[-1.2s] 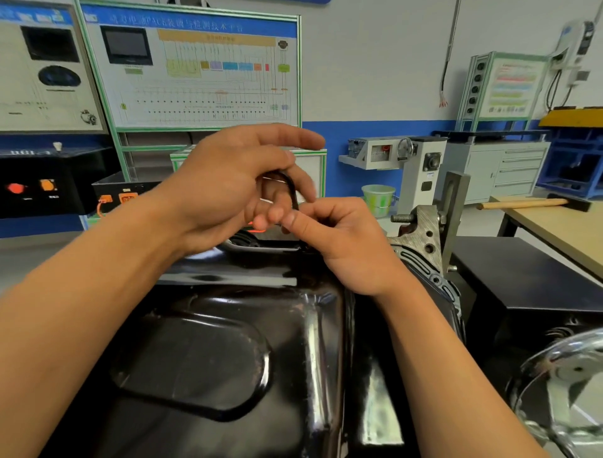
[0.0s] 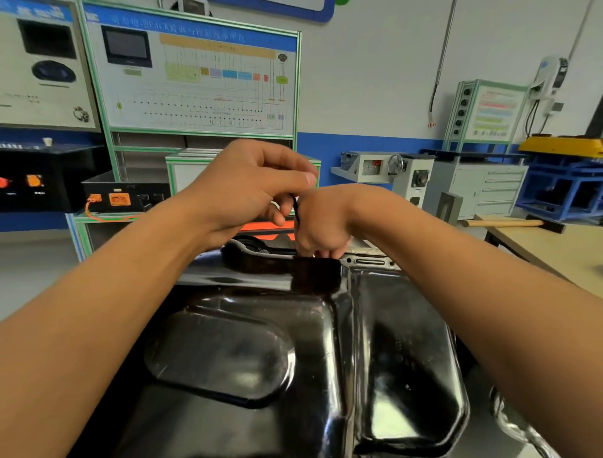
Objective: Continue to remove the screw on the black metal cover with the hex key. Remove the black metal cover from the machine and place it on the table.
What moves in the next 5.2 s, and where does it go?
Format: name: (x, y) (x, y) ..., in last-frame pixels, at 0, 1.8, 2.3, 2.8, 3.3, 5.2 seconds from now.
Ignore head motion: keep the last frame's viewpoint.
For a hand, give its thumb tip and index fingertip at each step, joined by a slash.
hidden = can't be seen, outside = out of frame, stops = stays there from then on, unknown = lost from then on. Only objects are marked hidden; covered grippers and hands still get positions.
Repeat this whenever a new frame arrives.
black hex key: (296, 206) (275, 189) (270, 178) hidden hidden hidden
black metal cover (oil pan): (269, 354) (269, 354) (269, 354) (269, 354) (225, 351) hidden
left hand: (311, 186)/(315, 182) (292, 160)/(296, 159) (285, 147)/(288, 144) (272, 134)/(272, 132) (86, 147)/(105, 141) outside

